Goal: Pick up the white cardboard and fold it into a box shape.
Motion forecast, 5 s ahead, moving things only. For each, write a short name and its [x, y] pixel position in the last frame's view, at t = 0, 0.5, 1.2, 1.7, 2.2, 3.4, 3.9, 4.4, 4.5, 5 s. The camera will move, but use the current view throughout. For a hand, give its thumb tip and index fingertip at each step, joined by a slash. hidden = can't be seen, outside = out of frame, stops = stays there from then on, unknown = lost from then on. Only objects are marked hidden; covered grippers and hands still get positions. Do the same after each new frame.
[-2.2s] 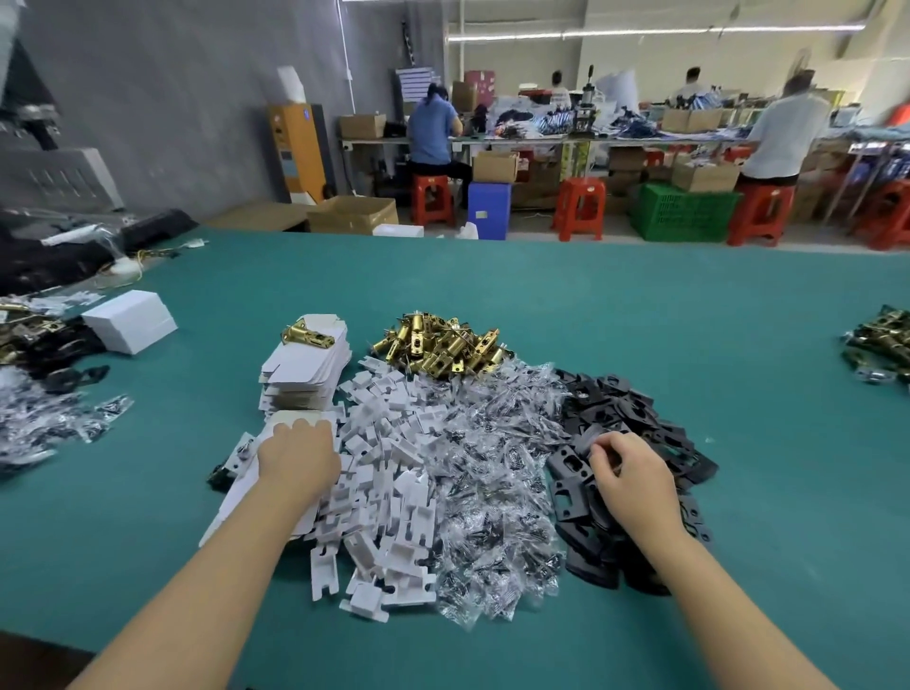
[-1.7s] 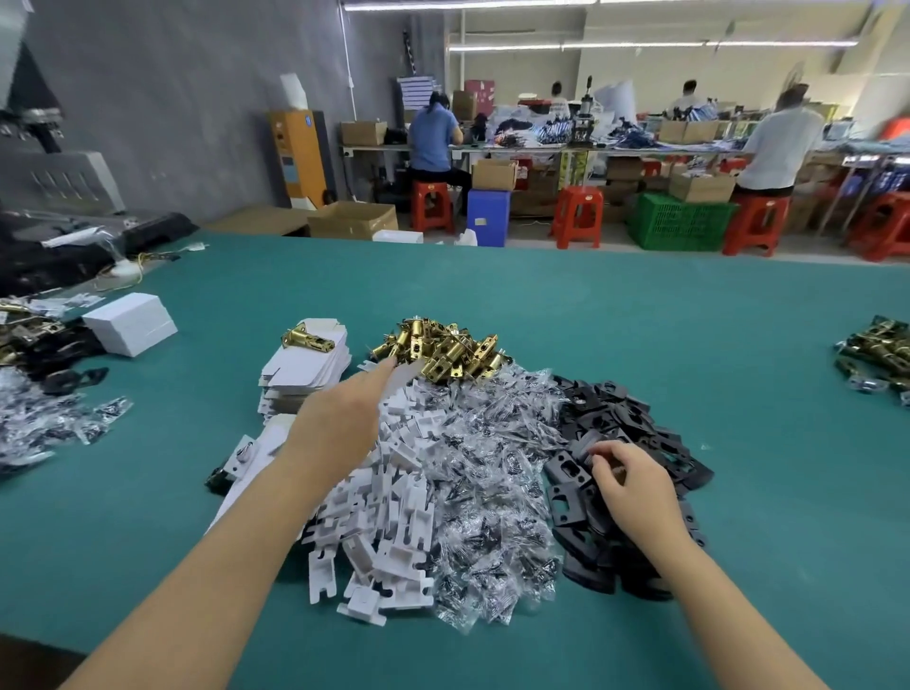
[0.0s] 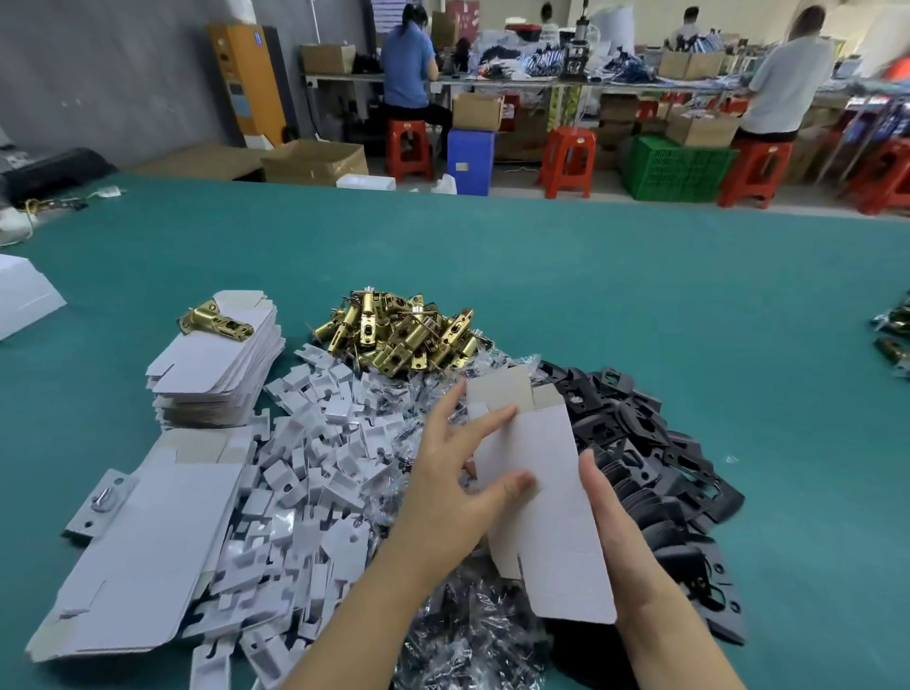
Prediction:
white cardboard box: hidden hidden [525, 501] [514, 516] [513, 536] [525, 557] [522, 536] [524, 540] stops

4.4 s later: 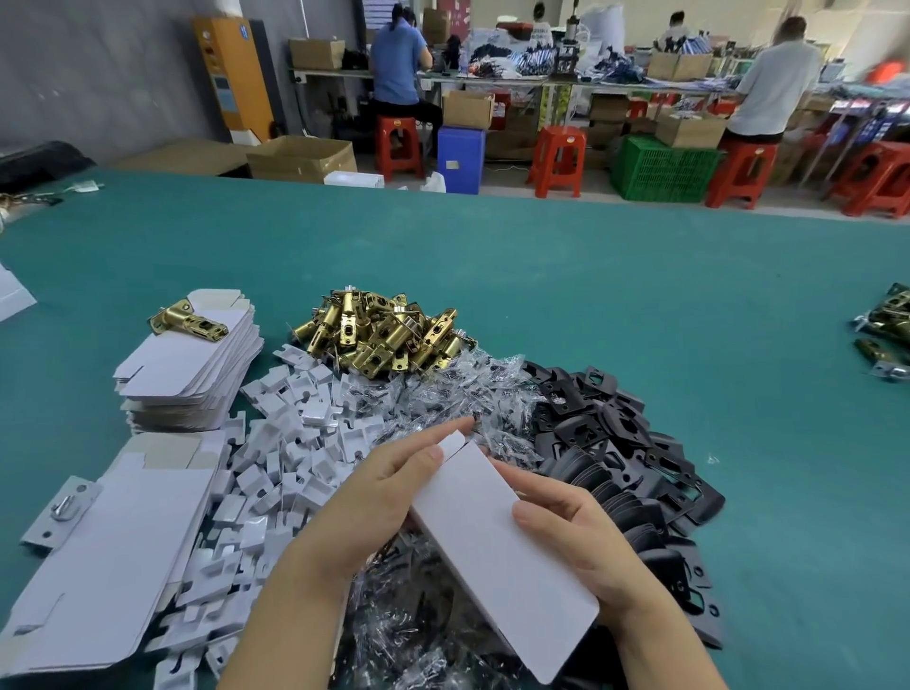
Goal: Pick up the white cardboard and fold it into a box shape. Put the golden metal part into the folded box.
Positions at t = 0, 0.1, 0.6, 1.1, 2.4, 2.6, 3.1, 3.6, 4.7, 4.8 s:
white cardboard box: [498, 548] [497, 550] [498, 554] [506, 557] [502, 510] [502, 514] [531, 456] [524, 445] [509, 446] [509, 447]
left hand: [442, 442]/[476, 419] [443, 446]/[475, 421] [457, 461]/[483, 425] [439, 478]/[479, 425] [444, 447]/[473, 426] [469, 459]/[497, 464] [463, 448]/[486, 428] [472, 483]/[483, 435] [367, 345]/[360, 351] [381, 330]/[372, 324]
right hand: [503, 508]/[478, 462] [500, 509]/[477, 462] [500, 507]/[475, 462] [516, 508]/[480, 467] [518, 498]/[500, 453] [490, 522]/[490, 455] [514, 483]/[511, 449] [520, 474]/[517, 440] [509, 469]/[514, 454] [507, 467]/[511, 455]

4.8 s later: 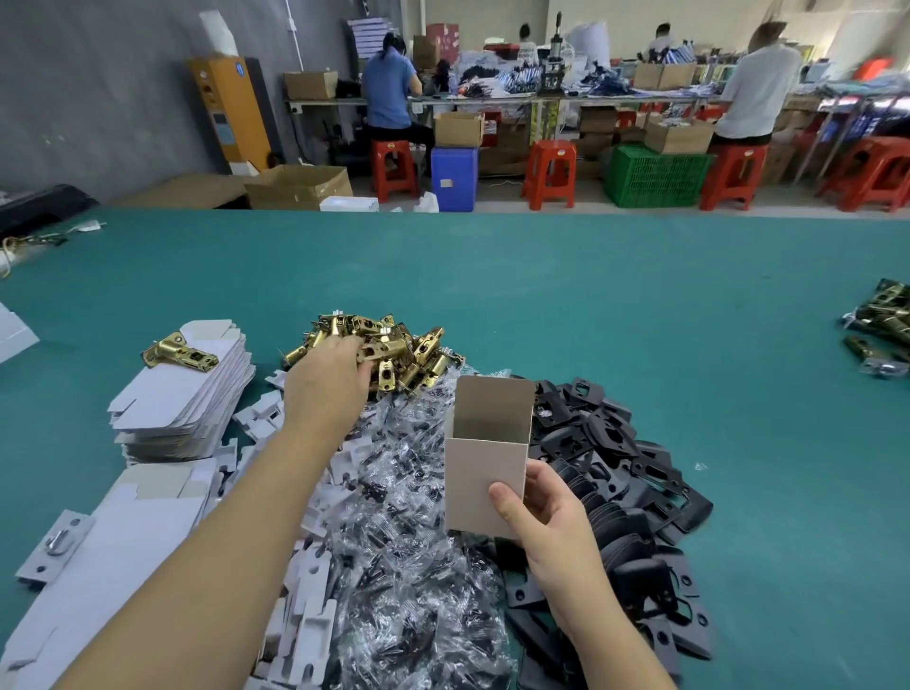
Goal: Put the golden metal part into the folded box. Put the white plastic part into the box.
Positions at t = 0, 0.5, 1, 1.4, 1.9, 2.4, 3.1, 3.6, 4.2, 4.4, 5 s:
white cardboard box: [488, 462] [486, 471] [499, 468] [495, 471] [482, 477] [485, 470] [494, 465] [491, 468] [490, 481] [491, 481] [506, 468]
golden metal latch: [380, 350] [481, 365] [488, 392] hidden hidden hidden hidden hidden hidden hidden hidden
white plastic part: hidden hidden hidden hidden hidden [327, 407] [406, 387] [412, 402] hidden hidden hidden
left hand: [364, 353]/[356, 347] [470, 313]/[470, 318] [504, 396]/[501, 395] [469, 406]/[476, 409] [308, 435]/[302, 408] [324, 416]/[333, 382] [413, 395]/[428, 387] [394, 402]/[426, 380] [475, 404]/[508, 393] [480, 410]/[505, 398] [501, 387]/[514, 396]
right hand: [486, 482]/[491, 471] [492, 484]/[491, 467] [515, 470]/[501, 450] [485, 494]/[495, 455] [481, 512]/[503, 448] [486, 506]/[498, 450] [496, 494]/[503, 457] [493, 497]/[498, 458] [483, 499]/[489, 465] [483, 497]/[489, 462] [499, 487]/[505, 453]

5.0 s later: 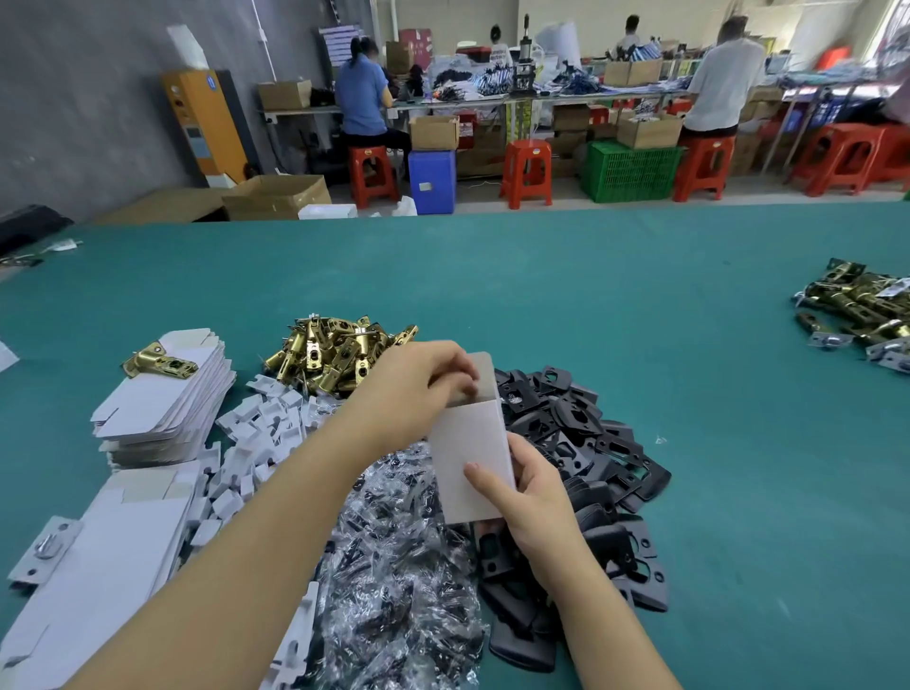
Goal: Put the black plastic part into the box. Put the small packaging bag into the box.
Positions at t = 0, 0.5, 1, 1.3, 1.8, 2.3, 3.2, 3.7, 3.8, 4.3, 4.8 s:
white cardboard box: [471, 448] [558, 409] [539, 412] [495, 433] [487, 444] [489, 442] [490, 434] [488, 435] [486, 435] [476, 442] [473, 451]
black plastic plate: hidden hidden [502, 532] [453, 374] [489, 394] hidden hidden hidden hidden hidden hidden
small clear bag of screws: hidden hidden hidden hidden hidden hidden hidden hidden [373, 494] [416, 370] hidden
left hand: [463, 373]/[474, 381] [520, 540]/[501, 506] [505, 528]/[510, 524] [420, 375]/[442, 366] [469, 386]/[485, 395] [489, 389]/[498, 419] [406, 487]/[410, 479] [381, 515]/[389, 490] [388, 509]/[387, 495] [402, 367]/[406, 360] [448, 398]/[486, 396]
right hand: [463, 465]/[470, 435] [555, 427]/[560, 402] [532, 435]/[543, 406] [491, 456]/[502, 417] [478, 462]/[486, 423] [484, 459]/[490, 421] [490, 457]/[500, 420] [486, 457]/[494, 420] [486, 458]/[495, 421] [476, 464]/[484, 425] [465, 469]/[471, 430]

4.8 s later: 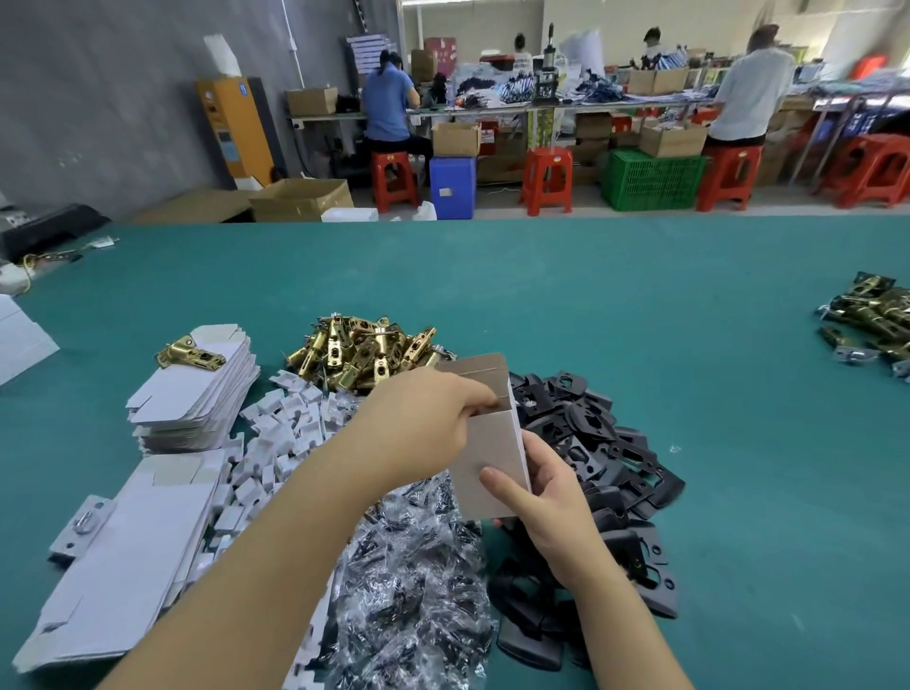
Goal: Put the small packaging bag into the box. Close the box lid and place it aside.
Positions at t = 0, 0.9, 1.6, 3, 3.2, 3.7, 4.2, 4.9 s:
white cardboard box: [488, 450] [488, 451] [482, 465] [480, 481] [479, 480] [479, 482] [479, 486] [481, 490]
left hand: [464, 397]/[501, 396] [452, 433]/[461, 379] [453, 448]/[460, 409] [467, 426]/[476, 426] [474, 445]/[476, 440] [478, 455]/[486, 416] [481, 449]/[498, 428] [477, 453]/[507, 428]
right hand: [480, 467]/[486, 430] [488, 458]/[506, 415] [488, 470]/[499, 429] [504, 454]/[512, 433] [502, 456]/[495, 422] [502, 449]/[496, 422] [507, 446]/[496, 436] [511, 452]/[492, 429]

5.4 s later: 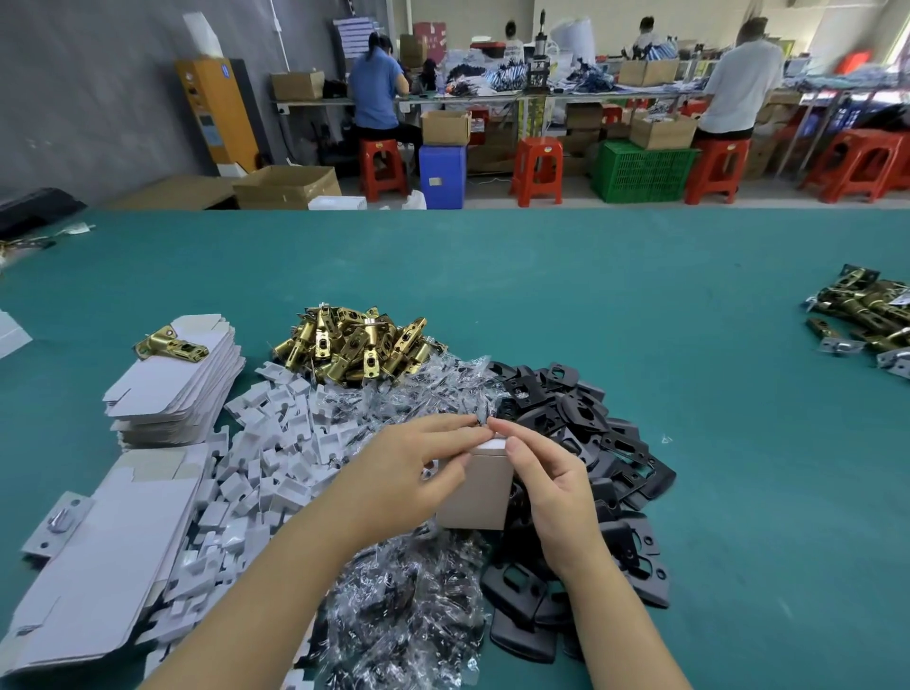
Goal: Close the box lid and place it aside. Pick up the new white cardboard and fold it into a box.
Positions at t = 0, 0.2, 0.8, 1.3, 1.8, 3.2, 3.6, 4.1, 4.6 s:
white cardboard box: [475, 487] [477, 483] [473, 474] [472, 338] [492, 305] [464, 332] stops
white cardboard box blank: [109, 551] [109, 551] [109, 551] [109, 551] [109, 551] [109, 551] [133, 571] [145, 413] [499, 442]
left hand: [466, 455]/[498, 426] [473, 461]/[494, 419] [458, 450]/[472, 406] [464, 331]/[456, 319] [463, 314]/[475, 302] [170, 476]/[158, 483] [199, 490]/[161, 478] [162, 448]/[182, 435] [460, 398]/[459, 382]
right hand: [504, 439]/[487, 421] [507, 442]/[492, 412] [469, 470]/[478, 425] [501, 445]/[511, 411] [505, 445]/[505, 421] [513, 449]/[511, 427] [510, 448]/[509, 428] [514, 445]/[512, 427] [501, 438]/[469, 430]

